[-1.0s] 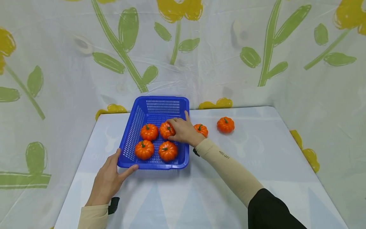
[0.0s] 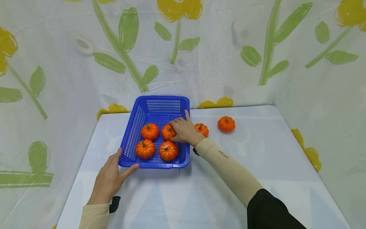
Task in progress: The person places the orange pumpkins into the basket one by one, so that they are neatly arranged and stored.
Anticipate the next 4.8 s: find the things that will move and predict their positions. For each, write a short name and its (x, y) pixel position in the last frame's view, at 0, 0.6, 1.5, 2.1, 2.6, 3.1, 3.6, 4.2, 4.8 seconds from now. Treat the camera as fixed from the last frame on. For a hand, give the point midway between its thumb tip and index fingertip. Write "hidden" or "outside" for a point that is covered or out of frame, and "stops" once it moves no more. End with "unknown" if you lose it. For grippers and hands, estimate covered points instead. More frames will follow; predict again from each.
small orange pumpkin: (201, 130) (201, 130) (199, 131) (199, 131) (199, 130) (201, 121) (196, 114) (179, 106) (163, 104)

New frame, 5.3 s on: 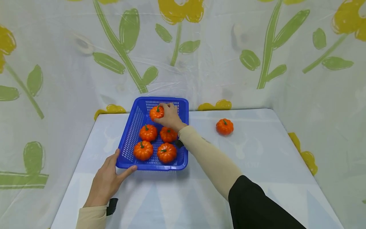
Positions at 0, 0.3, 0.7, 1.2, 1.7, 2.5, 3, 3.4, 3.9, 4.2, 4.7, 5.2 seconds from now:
small orange pumpkin: (157, 114) (157, 116) (157, 117) (156, 120) (151, 119) stops
right hand: (155, 112) (155, 115) (155, 115) (155, 118) (153, 118) (151, 115) (150, 116) (159, 113) (181, 113) (195, 115) (222, 119) (226, 125)

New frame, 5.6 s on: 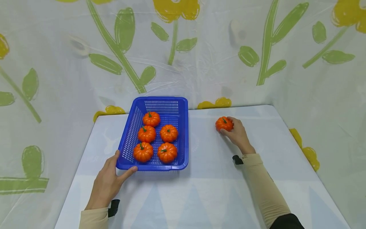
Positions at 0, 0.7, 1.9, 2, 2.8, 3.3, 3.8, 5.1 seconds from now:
small orange pumpkin: (224, 125) (224, 125) (225, 125) (225, 125) (223, 116) (214, 113) (201, 105) (173, 105)
right hand: (225, 124) (225, 124) (225, 124) (225, 124) (224, 116) (214, 112) (201, 104) (171, 104)

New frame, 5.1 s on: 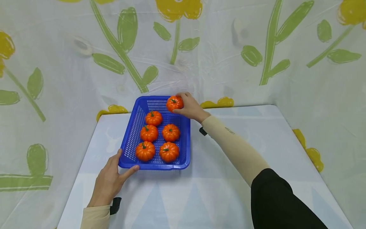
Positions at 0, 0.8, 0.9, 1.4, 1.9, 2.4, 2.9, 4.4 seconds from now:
small orange pumpkin: (175, 104) (170, 111) (170, 111) (169, 114) (170, 116) (170, 116) (170, 117) (173, 117)
right hand: (173, 103) (167, 110) (167, 111) (167, 114) (167, 115) (167, 115) (169, 115) (227, 123)

